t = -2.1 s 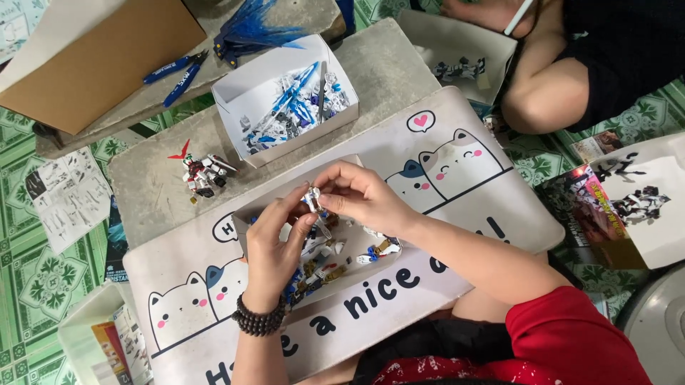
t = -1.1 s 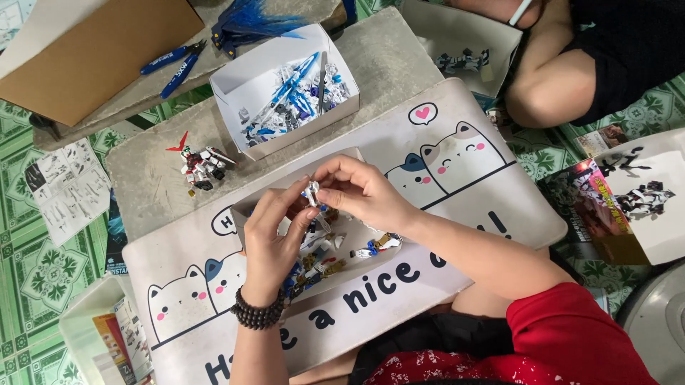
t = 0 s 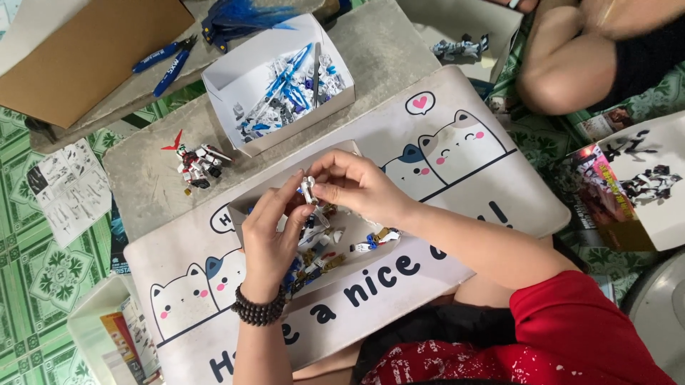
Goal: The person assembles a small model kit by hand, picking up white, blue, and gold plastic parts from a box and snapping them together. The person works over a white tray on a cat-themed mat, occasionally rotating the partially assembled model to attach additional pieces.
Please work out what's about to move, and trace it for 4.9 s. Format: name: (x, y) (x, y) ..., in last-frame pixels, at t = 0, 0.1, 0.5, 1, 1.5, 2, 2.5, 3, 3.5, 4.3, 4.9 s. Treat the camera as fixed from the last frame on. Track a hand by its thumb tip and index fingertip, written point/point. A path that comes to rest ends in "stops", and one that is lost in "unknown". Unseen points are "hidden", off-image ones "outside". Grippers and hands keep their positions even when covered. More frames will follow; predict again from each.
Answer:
white model part with gold tip: (308, 188) (309, 189) (311, 190) (310, 191) (311, 190) (312, 195) (304, 197) (304, 206) (310, 215) (305, 206) (307, 183)
white and blue model limb section: (301, 190) (302, 191) (303, 191) hidden hidden hidden (291, 206) (292, 213) (295, 222) (290, 211) (287, 203)
left hand: (310, 204)/(300, 174) (311, 204)/(299, 173) (314, 204)/(300, 172) (314, 203)/(302, 175) (309, 203)/(299, 176) (303, 206)/(308, 185) (304, 203)/(284, 186) (299, 209)/(287, 198) (313, 220)/(298, 203) (301, 208)/(297, 193) (278, 202)/(272, 175)
right hand: (314, 188)/(307, 176) (316, 187)/(308, 175) (313, 190)/(306, 175) (315, 190)/(309, 179) (315, 191)/(306, 176) (307, 209)/(300, 185) (309, 201)/(299, 185) (315, 209)/(302, 194) (322, 217)/(308, 203) (320, 208)/(306, 196) (314, 186)/(298, 196)

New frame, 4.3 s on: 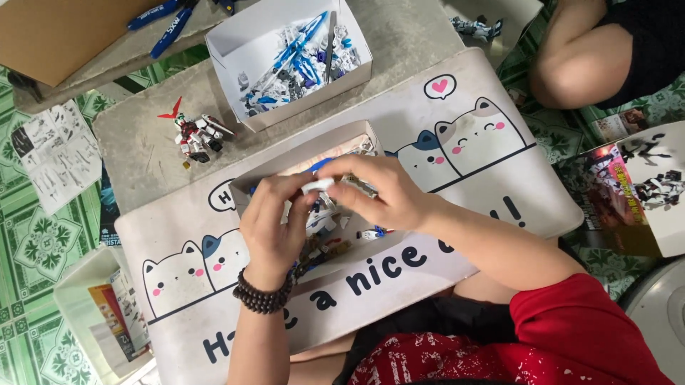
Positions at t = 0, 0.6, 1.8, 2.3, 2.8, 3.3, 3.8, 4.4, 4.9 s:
white model part with gold tip: (318, 186) (320, 162) (326, 163) (332, 136) (329, 136) (326, 142) (325, 144) (324, 147) (322, 151)
left hand: (314, 188)/(311, 172) (288, 180)/(283, 151) (297, 176)/(305, 162) (329, 213)/(335, 208) (321, 217)/(317, 219) (325, 238)/(317, 240) (311, 229)/(305, 236) (295, 248)/(295, 256) (301, 235)/(310, 234)
right hand: (334, 189)/(319, 176) (328, 165)/(310, 175) (339, 162)/(324, 165) (344, 145)/(334, 141) (341, 143)/(329, 139) (340, 149)/(326, 145) (340, 148)/(328, 146) (339, 155)/(325, 149) (337, 161)/(322, 153)

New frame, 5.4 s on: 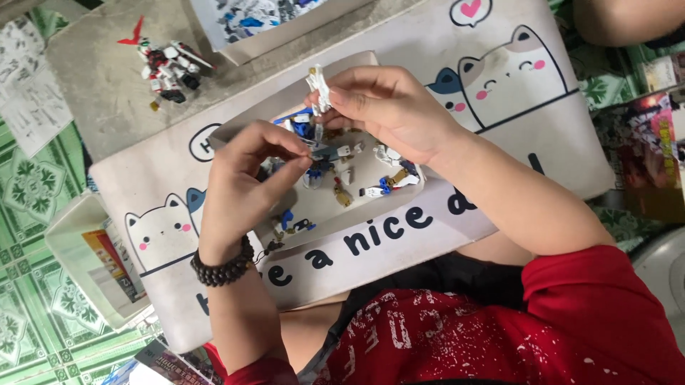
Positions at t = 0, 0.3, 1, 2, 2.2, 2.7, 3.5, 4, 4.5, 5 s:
white model part with gold tip: (318, 89) (328, 70) (336, 58) (363, 21) (363, 22) (357, 31) (340, 47) (336, 57) (328, 71) (323, 87)
left hand: (308, 158)/(300, 152) (316, 156)/(328, 146) (323, 160)/(322, 140) (312, 145)/(314, 139) (306, 147)/(305, 102) (267, 150)/(297, 126) (271, 153)/(303, 122) (264, 176)/(301, 151) (271, 207)/(283, 223) (281, 207)/(296, 217)
right hand: (335, 104)/(317, 91) (342, 82)/(327, 77) (348, 69)/(333, 66) (378, 34)/(363, 38) (375, 36)/(366, 37) (371, 41)/(358, 45) (354, 58)/(344, 62) (352, 61)/(340, 67) (345, 74)/(326, 80) (339, 93)/(326, 95)

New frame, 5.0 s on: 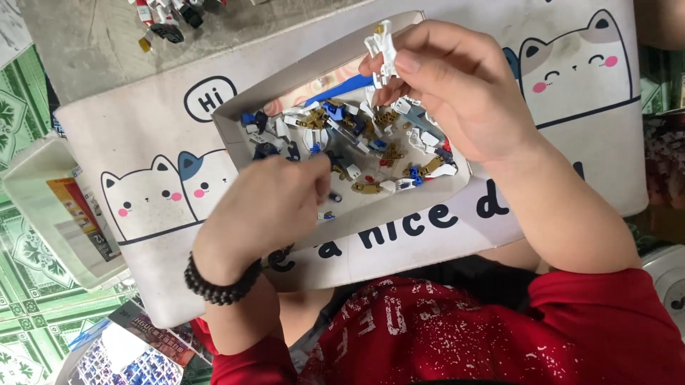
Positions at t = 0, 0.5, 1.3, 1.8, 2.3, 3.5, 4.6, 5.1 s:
white model part with gold tip: (382, 52) (380, 52) (383, 52) (409, 34) (398, 38) (391, 44) (385, 51) (386, 45)
left hand: (298, 191)/(314, 203) (287, 186)/(303, 197) (291, 162)/(320, 144) (339, 169)/(349, 140) (370, 168)/(382, 158) (354, 145)/(352, 145) (264, 121)/(296, 111) (235, 144)/(261, 130)
right hand: (402, 64)/(383, 64) (400, 66)/(382, 59) (403, 72)/(387, 67) (429, 40)/(403, 48) (416, 58)/(396, 52) (408, 62)/(389, 57) (406, 63)/(376, 58) (403, 62)/(387, 60)

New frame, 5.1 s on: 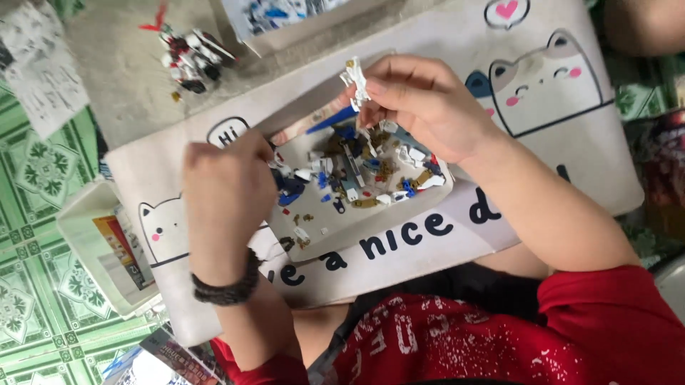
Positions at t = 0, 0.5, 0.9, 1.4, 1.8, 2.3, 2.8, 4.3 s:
white model part with gold tip: (355, 83) (362, 85) (383, 73) (371, 76) (363, 82) (365, 78) (363, 78) (376, 77)
shallow white cardboard parts tray: (345, 160) (346, 169) (353, 164) (350, 165) (345, 161) (343, 155) (341, 156) (364, 170)
left hand: (245, 170)/(266, 158) (248, 180)/(261, 161) (266, 168)/(269, 154) (301, 239)/(313, 254) (300, 220)/(302, 248) (270, 218)/(287, 227) (306, 231)/(305, 252) (331, 168)/(342, 166)
right hand: (371, 95)/(358, 94) (374, 91)/(357, 95) (394, 73)/(378, 83) (386, 85)/(367, 86) (382, 87)/(362, 88) (383, 83)/(366, 83) (382, 86)/(364, 84) (389, 85)/(370, 87)

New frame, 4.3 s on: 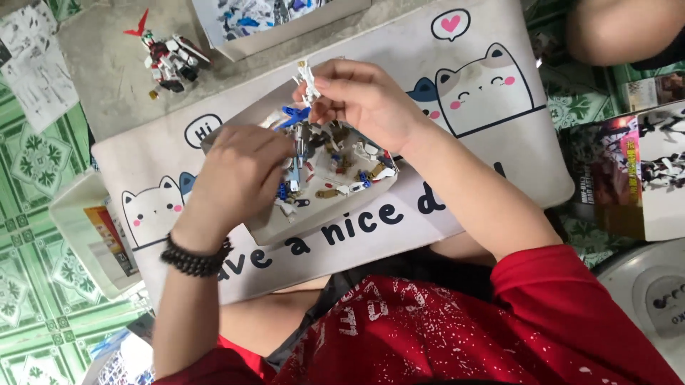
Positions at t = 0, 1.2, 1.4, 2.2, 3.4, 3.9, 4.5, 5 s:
white model part with gold tip: (306, 82) (277, 136) (278, 137) (283, 122) (279, 134) (278, 132) stops
white and gray model piece: hidden (266, 137) (267, 138) (266, 139) (272, 142) (270, 140) (275, 153) (273, 152)
left hand: (278, 158)/(288, 157) (265, 140)/(276, 123) (258, 134)/(273, 128) (256, 134)/(264, 119) (266, 138)/(267, 126) (273, 137)/(272, 119) stops
right hand: (317, 89)/(302, 90) (286, 143)/(268, 146) (288, 145)/(271, 147) (294, 133)/(281, 129) (288, 143)/(278, 137) (287, 141)/(277, 134) (281, 143)/(268, 132) (284, 142)/(267, 128)

